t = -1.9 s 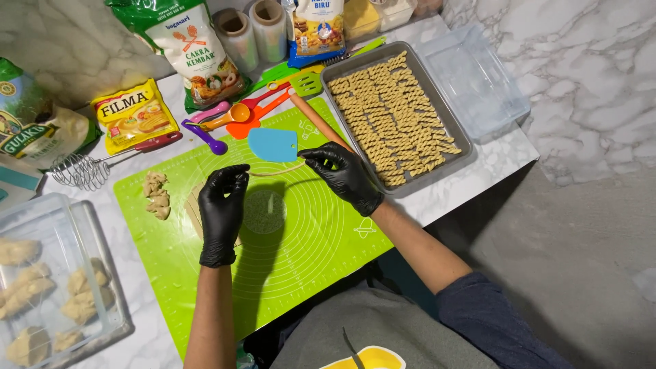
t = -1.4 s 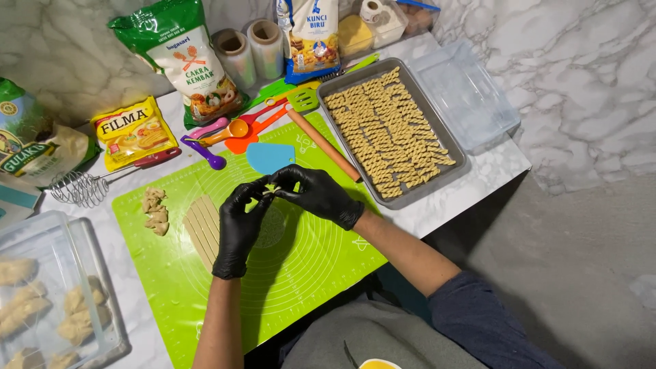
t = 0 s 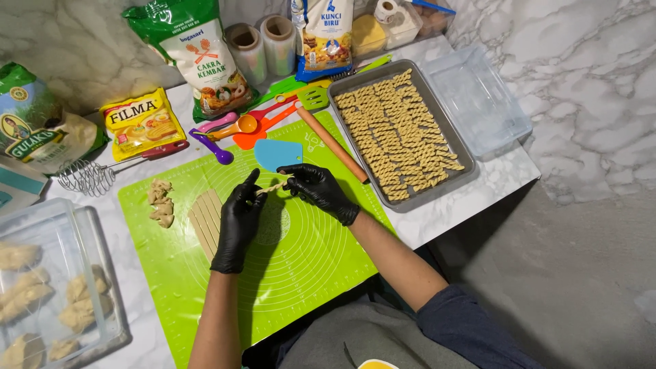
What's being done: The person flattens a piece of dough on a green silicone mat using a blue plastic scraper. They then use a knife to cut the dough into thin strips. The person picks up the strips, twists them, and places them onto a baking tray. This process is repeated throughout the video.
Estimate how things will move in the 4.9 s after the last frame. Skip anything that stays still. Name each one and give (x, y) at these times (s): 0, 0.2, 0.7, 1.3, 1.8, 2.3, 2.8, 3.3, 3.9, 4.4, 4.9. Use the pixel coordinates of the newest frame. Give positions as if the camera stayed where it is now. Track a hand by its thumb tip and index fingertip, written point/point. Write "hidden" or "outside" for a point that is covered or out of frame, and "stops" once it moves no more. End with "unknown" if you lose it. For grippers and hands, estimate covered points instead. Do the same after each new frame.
dough strip: (273, 188) (275, 184) (271, 186) (274, 183) (276, 190) (280, 192) (279, 193) (279, 193) (281, 193) (279, 194) (299, 180)
blue plastic scraper: (278, 155) (278, 155) (278, 155) (278, 155) (278, 155) (271, 157) (269, 187) (256, 149) (284, 139) stops
left hand: (266, 195)/(258, 173) (264, 192)/(266, 179) (268, 193)/(262, 175) (262, 191)/(265, 176) (267, 200)/(263, 197) (267, 199)/(263, 199) (265, 202)/(261, 204) (234, 198)/(232, 191) (275, 213)/(271, 192) (278, 218)/(272, 196) (228, 201)/(210, 180)
right hand: (283, 179)/(278, 167) (282, 185)/(278, 170) (287, 179)/(282, 172) (288, 180)/(285, 173) (285, 185)/(282, 181) (264, 167)/(281, 142) (273, 186)/(270, 162) (250, 150)/(250, 119) (289, 194)/(288, 188) (284, 194)/(279, 187) (298, 182)/(297, 175)

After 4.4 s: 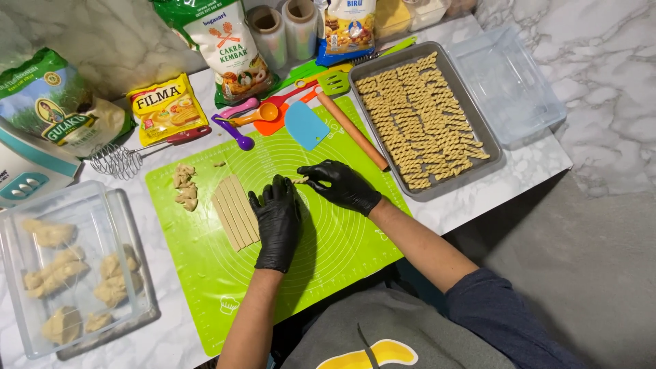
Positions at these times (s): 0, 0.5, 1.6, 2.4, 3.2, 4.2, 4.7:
dough strip: (299, 180) (320, 167) (391, 65) hidden hidden hidden hidden
dough strip: hidden hidden hidden hidden (264, 194) (292, 184) (289, 188)
left hand: (297, 205)/(292, 183) (249, 187)/(232, 166) (268, 193)/(234, 174) (222, 185)/(228, 175) (266, 181)/(267, 177) (259, 199)/(257, 196) (302, 217)/(275, 191)
right hand: (304, 181)/(299, 174) (318, 168)/(318, 162) (394, 66)/(394, 58) (314, 181)/(311, 178) (284, 215)/(275, 175) (320, 171)/(316, 164) (298, 179)/(289, 150)

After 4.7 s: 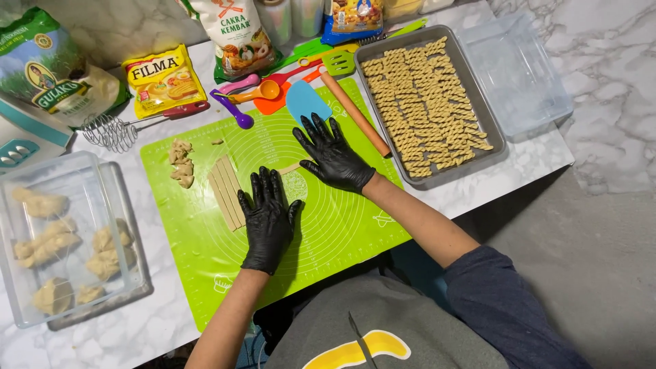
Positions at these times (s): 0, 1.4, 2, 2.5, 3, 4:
left hand: (302, 200)/(275, 172) (289, 194)/(274, 175) (285, 165)/(277, 140) (275, 175)/(271, 173) (293, 185)/(276, 160) (275, 194)/(272, 180)
right hand: (299, 161)/(291, 131) (309, 152)/(309, 140) (311, 204)/(300, 177) (317, 152)/(320, 150) (302, 167)/(299, 134) (320, 154)/(326, 155)

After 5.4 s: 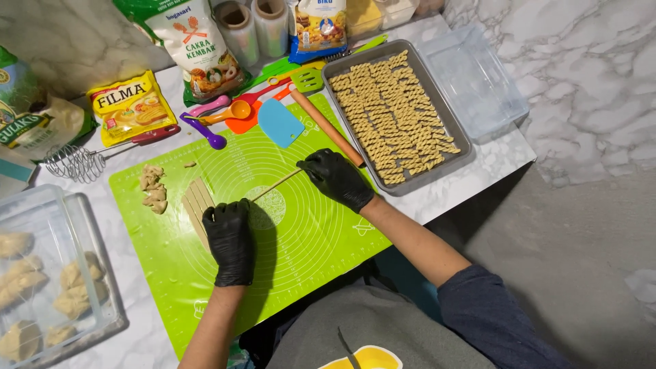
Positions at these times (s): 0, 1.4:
dough strip: (276, 184) (284, 172)
left hand: (247, 212)/(245, 209) (255, 177)/(253, 174)
right hand: (306, 171)/(307, 168) (310, 160)/(310, 155)

